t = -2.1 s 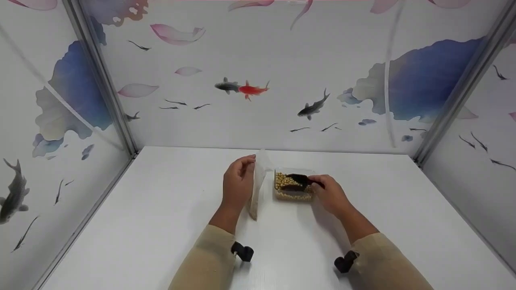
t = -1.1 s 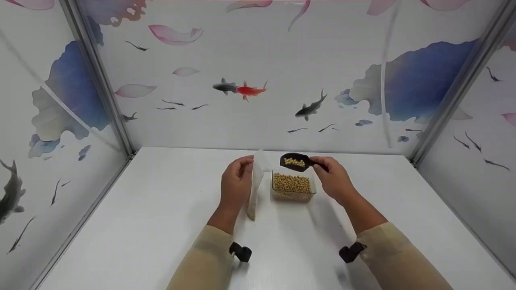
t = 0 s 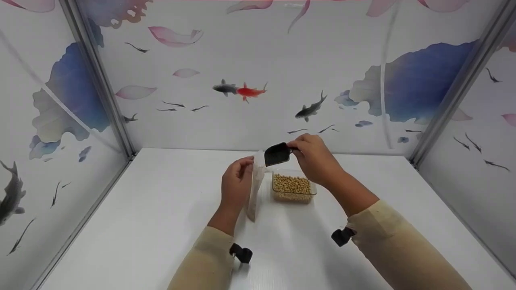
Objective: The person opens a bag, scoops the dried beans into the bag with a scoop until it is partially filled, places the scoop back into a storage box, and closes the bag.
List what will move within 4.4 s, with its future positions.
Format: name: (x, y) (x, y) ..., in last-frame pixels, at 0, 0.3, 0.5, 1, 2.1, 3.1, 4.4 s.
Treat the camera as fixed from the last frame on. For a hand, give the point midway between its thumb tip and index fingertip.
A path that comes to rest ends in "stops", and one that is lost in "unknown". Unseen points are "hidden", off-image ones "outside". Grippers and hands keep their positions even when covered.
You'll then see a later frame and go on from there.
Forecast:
black plastic scoop: (279, 154) (288, 155) (297, 159) (307, 171) (299, 180) (292, 183) (300, 174)
right hand: (294, 151) (304, 153) (313, 156) (321, 168) (310, 178) (302, 182) (317, 175)

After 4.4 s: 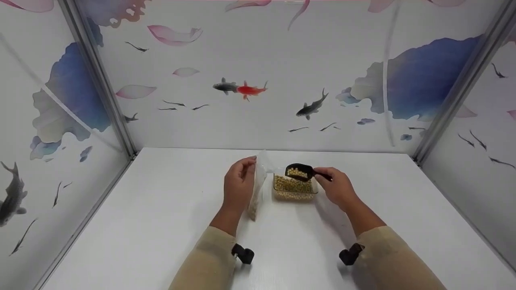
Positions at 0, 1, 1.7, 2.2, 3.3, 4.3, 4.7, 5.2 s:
black plastic scoop: (302, 172) (282, 158) (281, 155) (296, 160) (307, 186) (298, 186) (298, 186) (297, 182)
right hand: (318, 174) (298, 159) (297, 156) (312, 160) (320, 183) (309, 185) (309, 184) (312, 182)

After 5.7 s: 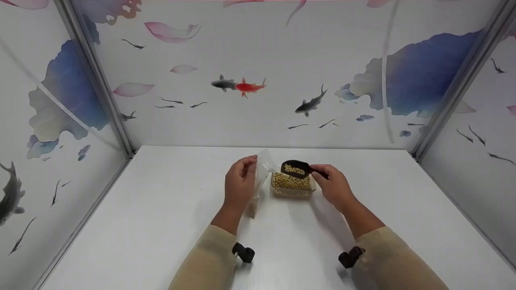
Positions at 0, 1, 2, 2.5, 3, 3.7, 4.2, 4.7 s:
black plastic scoop: (298, 169) (281, 158) (294, 158) (304, 171) (304, 179) (293, 180) (291, 180) (290, 175)
right hand: (314, 171) (296, 157) (312, 159) (319, 169) (317, 176) (304, 177) (301, 178) (306, 173)

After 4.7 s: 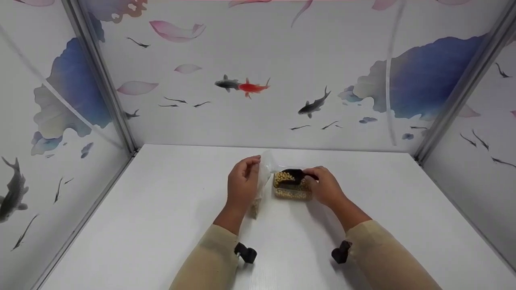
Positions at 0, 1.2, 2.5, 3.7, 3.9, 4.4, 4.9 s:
black plastic scoop: (293, 176) (296, 159) (283, 157) (307, 180) (306, 184) (302, 184) (298, 184)
right hand: (308, 175) (314, 159) (299, 156) (320, 177) (318, 181) (314, 181) (309, 182)

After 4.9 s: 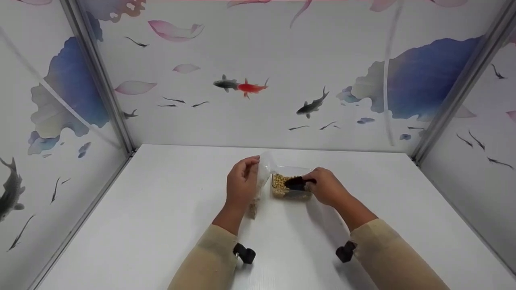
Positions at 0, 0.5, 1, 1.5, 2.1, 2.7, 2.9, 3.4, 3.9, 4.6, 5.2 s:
black plastic scoop: (297, 184) (290, 183) (290, 182) (293, 178) (297, 167) (284, 161) (283, 160) (286, 160) (302, 163) (306, 174) (302, 177)
right hand: (307, 182) (301, 183) (302, 181) (309, 177) (314, 168) (300, 161) (299, 160) (302, 160) (318, 162) (319, 171) (312, 173)

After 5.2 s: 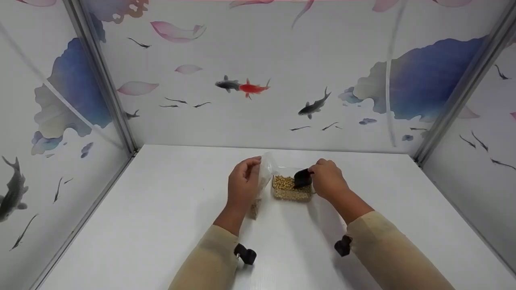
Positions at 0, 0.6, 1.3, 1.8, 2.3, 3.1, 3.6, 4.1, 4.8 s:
black plastic scoop: (303, 178) (291, 180) (289, 178) (297, 171) (298, 167) (287, 160) (287, 159) (287, 161) (305, 170)
right hand: (313, 174) (303, 178) (304, 176) (313, 172) (316, 168) (304, 161) (304, 159) (304, 160) (321, 169)

